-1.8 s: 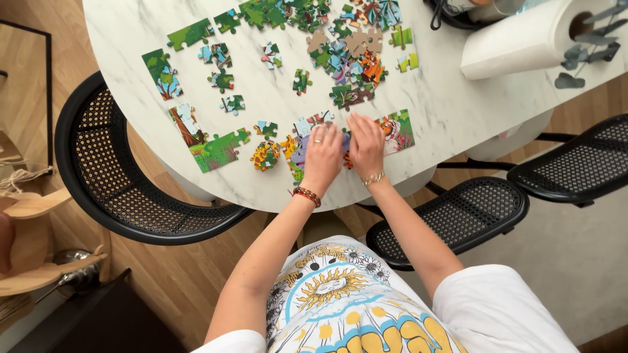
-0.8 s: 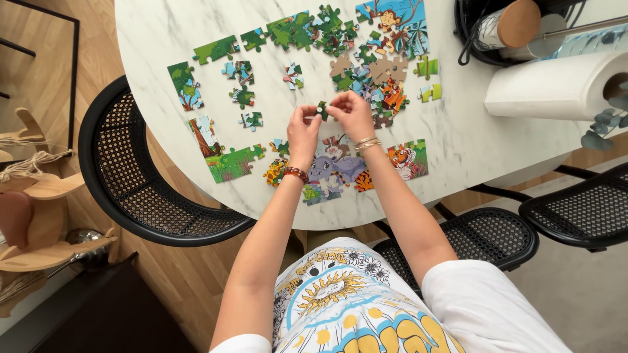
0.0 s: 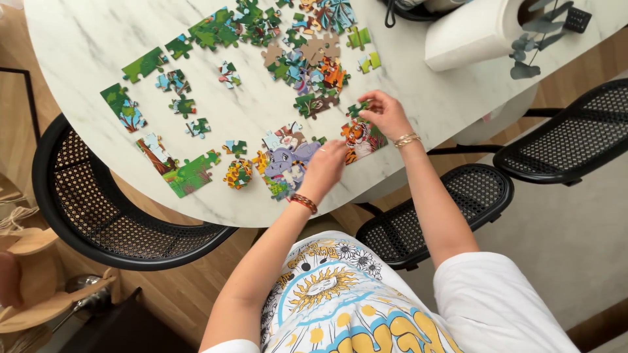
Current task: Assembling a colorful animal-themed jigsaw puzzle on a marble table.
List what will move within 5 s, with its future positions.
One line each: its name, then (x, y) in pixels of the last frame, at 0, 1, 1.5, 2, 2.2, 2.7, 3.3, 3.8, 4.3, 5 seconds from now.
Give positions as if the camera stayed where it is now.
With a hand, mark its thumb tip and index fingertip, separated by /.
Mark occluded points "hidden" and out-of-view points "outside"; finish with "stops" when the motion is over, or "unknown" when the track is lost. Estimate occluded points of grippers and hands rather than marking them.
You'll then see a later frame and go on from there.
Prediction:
small green foliage puzzle piece: (357, 109) (353, 114) (351, 117) (240, 91) stops
dark green edge puzzle piece with vines: (306, 105) (306, 105) (306, 105) (306, 105) (306, 105) (303, 107) (282, 85) (191, 43) (172, 52) (172, 53)
left hand: (343, 155)/(348, 147) (362, 160)/(365, 135) (361, 161)/(364, 137) (348, 149)/(351, 136) (305, 127)/(308, 118) (281, 93)/(276, 84) (275, 92)/(276, 92) (189, 90)/(182, 79) (182, 81)/(157, 65) (182, 80)/(153, 68)
right hand: (360, 113)/(360, 99) (356, 112)/(354, 104) (360, 119)/(352, 111) (350, 119)/(349, 114) (315, 109)/(315, 95) (301, 106)/(306, 97) (285, 85)/(281, 72) (195, 43)/(186, 30) (171, 42)/(161, 37) (167, 44)/(161, 40)

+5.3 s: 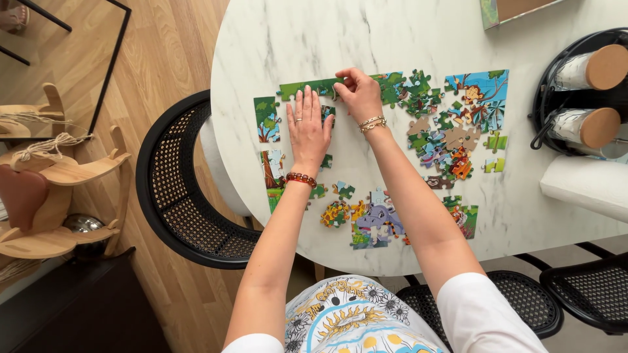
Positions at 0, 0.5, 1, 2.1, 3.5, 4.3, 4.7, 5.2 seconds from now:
green edge puzzle piece with blue corner: hidden (349, 84) (352, 88) (348, 109) (355, 105) stops
leafy green puzzle piece: hidden hidden hidden hidden hidden (409, 96) (398, 116) (365, 160)
left hand: (334, 114)/(316, 91) (335, 113)/(323, 89) (335, 113)/(323, 87) (333, 113)/(318, 88) (367, 154)/(357, 129) (396, 140)/(392, 119) (396, 128)/(388, 103) (361, 162)/(360, 156)
right hand: (338, 85)/(337, 76) (339, 84)/(345, 70) (352, 99)/(357, 78) (356, 99)/(338, 85) (387, 132)/(385, 121) (410, 105)/(424, 94) (409, 120)/(415, 115) (395, 164)/(398, 159)

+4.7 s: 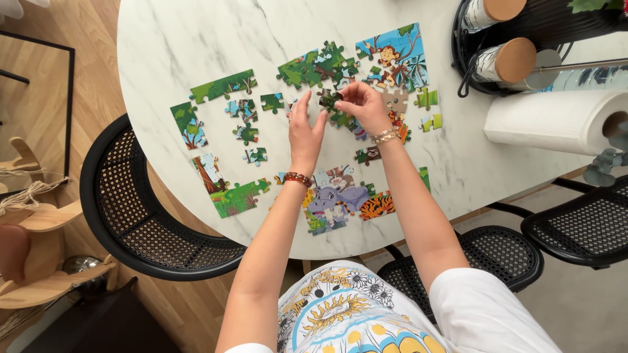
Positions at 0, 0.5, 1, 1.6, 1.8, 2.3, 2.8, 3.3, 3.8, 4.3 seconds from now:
leafy green puzzle piece: (329, 100) (309, 151) (305, 142) (300, 132) stops
green and maroon puzzle piece with cardboard back: (328, 111) (328, 111) (328, 111) (331, 114) (329, 123) (325, 138) (334, 143) (386, 146) (445, 137) (445, 131)
left hand: (324, 113)/(309, 90) (302, 154)/(301, 148) (313, 137)/(308, 117) (330, 124)/(320, 106) (325, 122)/(326, 123) (322, 145)/(317, 128) (343, 147)/(338, 148) (364, 159)/(363, 158) (410, 139)/(400, 110) (400, 132)/(399, 111)
right hand: (337, 102)/(342, 96) (338, 148)/(342, 142) (335, 128)/(346, 112) (340, 121)/(349, 105) (348, 115)/(347, 109) (335, 132)/(335, 129) (335, 131)/(337, 122) (392, 142)/(391, 138) (440, 140)/(447, 130) (440, 133)/(445, 123)

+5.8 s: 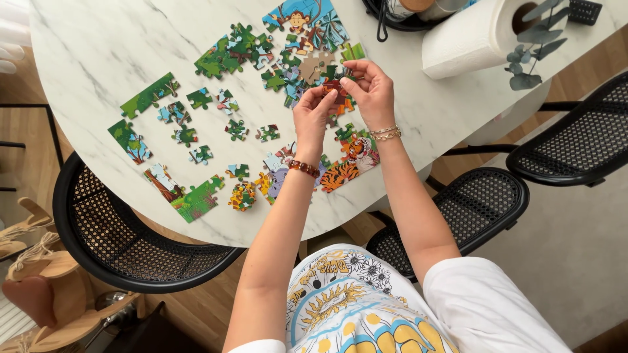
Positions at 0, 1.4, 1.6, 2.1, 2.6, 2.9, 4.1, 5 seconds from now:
green and maroon puzzle piece with cardboard back: (337, 74) (400, 82) stops
lion face puzzle piece: (334, 89) (396, 92) stops
bright orange puzzle piece: (341, 102) (352, 98) (366, 101) (374, 114) (378, 127) (377, 128) (338, 127) (325, 129)
left hand: (332, 93)/(329, 89) (353, 106)/(346, 103) (359, 108)/(355, 103) (370, 121)/(370, 123) (368, 126)/(368, 126) (365, 126)/(367, 124) (331, 131)/(326, 123) (316, 136)/(315, 125)
right hand: (344, 83)/(347, 64) (395, 91)/(404, 89) (370, 109)/(371, 109) (384, 116)/(388, 107) (389, 127)/(389, 123) (389, 130)/(386, 127) (343, 102)/(342, 82) (342, 102)/(351, 95)

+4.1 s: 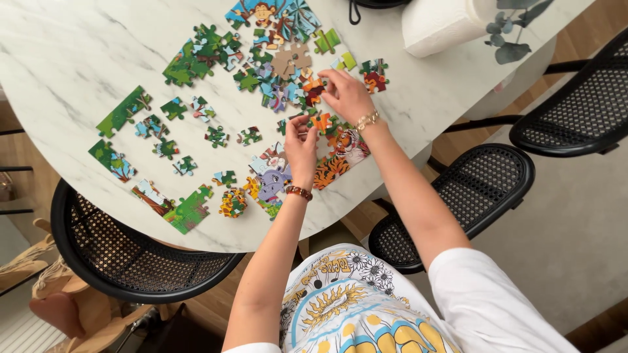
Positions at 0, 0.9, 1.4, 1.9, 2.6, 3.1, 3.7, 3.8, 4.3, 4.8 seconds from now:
lion face puzzle piece: (375, 82) (375, 82) (371, 96) (375, 89) (375, 89) (375, 87) (378, 85) (377, 85) (380, 77) (380, 77)
bright orange puzzle piece: (320, 122) (307, 125) (327, 114) hidden hidden hidden hidden hidden (332, 114) (322, 110)
orange and maroon lion mane puzzle piece: (314, 90) (322, 90) stops
pale blue and green puzzle piece: hidden (316, 88) (374, 83) (362, 91) (359, 86) stops
left hand: (313, 127)/(307, 119) (299, 133)/(297, 122) (318, 119)/(317, 110) (355, 92)/(349, 88) (352, 94)/(345, 94) (352, 93)/(345, 89) (352, 118)/(363, 95) (351, 121)/(362, 96) (328, 105)/(322, 93) (330, 119)/(316, 103)
right hand: (323, 94)/(319, 74) (321, 95)/(330, 86) (374, 93)/(374, 85) (362, 97)/(362, 81) (380, 100)/(377, 87) (375, 105)/(366, 92) (372, 108)/(366, 92) (372, 108)/(366, 93) (356, 99)/(351, 85) (326, 96)/(333, 84)

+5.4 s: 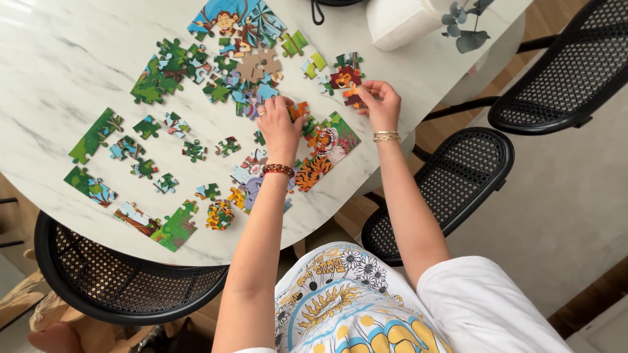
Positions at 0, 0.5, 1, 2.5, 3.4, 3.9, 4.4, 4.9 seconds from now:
bright orange puzzle piece: (298, 111) (294, 104) (315, 103) (344, 118) (329, 118) hidden hidden hidden
orange and maroon lion mane puzzle piece: (353, 96) (350, 96) (372, 95) (356, 115) (356, 101) (354, 96) stops
left hand: (305, 120)/(290, 105) (299, 107)/(291, 100) (306, 109)/(308, 99) (345, 120)/(342, 126) (345, 111)/(346, 112) (331, 112)/(330, 91) (321, 107)/(331, 75) (324, 112)/(333, 79)
right hand: (361, 88)/(366, 83) (357, 89)/(361, 86) (382, 89)/(385, 85) (352, 111)/(354, 100) (361, 106)/(364, 101) (356, 96)/(364, 90) (355, 87)/(363, 87) (352, 88)/(362, 92)

